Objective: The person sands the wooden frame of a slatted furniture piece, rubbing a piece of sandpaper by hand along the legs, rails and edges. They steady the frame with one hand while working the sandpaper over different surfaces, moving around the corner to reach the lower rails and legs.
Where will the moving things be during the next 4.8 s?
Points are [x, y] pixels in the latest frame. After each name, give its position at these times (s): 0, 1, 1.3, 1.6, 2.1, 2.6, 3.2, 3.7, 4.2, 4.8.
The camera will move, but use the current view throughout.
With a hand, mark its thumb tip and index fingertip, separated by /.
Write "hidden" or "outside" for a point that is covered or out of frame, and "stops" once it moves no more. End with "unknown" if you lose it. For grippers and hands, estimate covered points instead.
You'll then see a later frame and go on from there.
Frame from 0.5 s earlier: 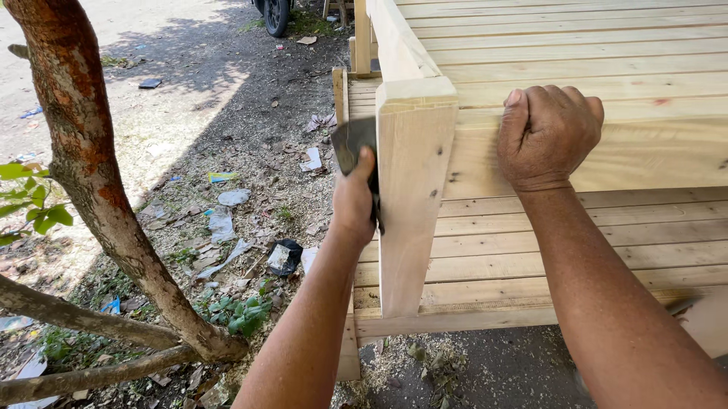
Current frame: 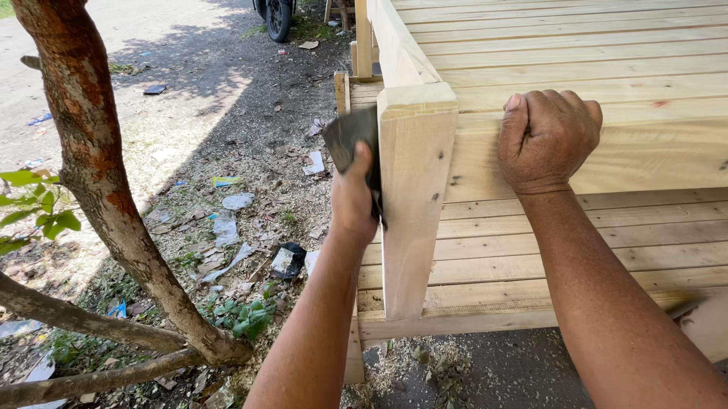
dark gray sandpaper sheet: [350, 139] [363, 186] [368, 195] [373, 254] [382, 268] [373, 272] [368, 254] [378, 279] [376, 268] [365, 234]
left hand: [362, 139]/[374, 133] [374, 190]/[373, 177] [376, 208]/[386, 206] [382, 249]/[397, 246] [389, 252]/[370, 231] [377, 265]/[391, 271] [371, 256]/[383, 259] [403, 252]/[409, 263] [399, 236]/[412, 245] [371, 230]/[385, 231]

